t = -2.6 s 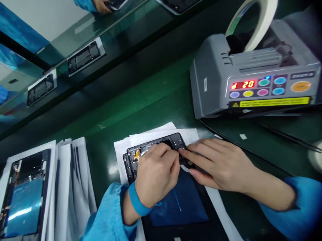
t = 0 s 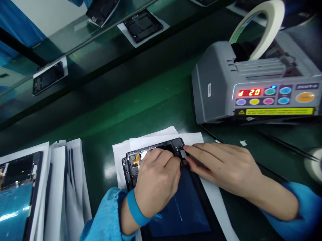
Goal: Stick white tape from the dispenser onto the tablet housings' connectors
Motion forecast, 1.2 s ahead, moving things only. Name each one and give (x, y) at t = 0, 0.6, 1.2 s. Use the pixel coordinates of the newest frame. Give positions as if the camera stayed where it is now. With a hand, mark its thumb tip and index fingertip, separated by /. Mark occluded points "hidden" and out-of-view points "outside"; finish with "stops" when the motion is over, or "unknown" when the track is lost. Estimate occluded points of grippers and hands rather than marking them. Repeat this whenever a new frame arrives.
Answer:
right hand: (189, 154)/(186, 150) (189, 155)/(185, 153) (191, 168)/(179, 155)

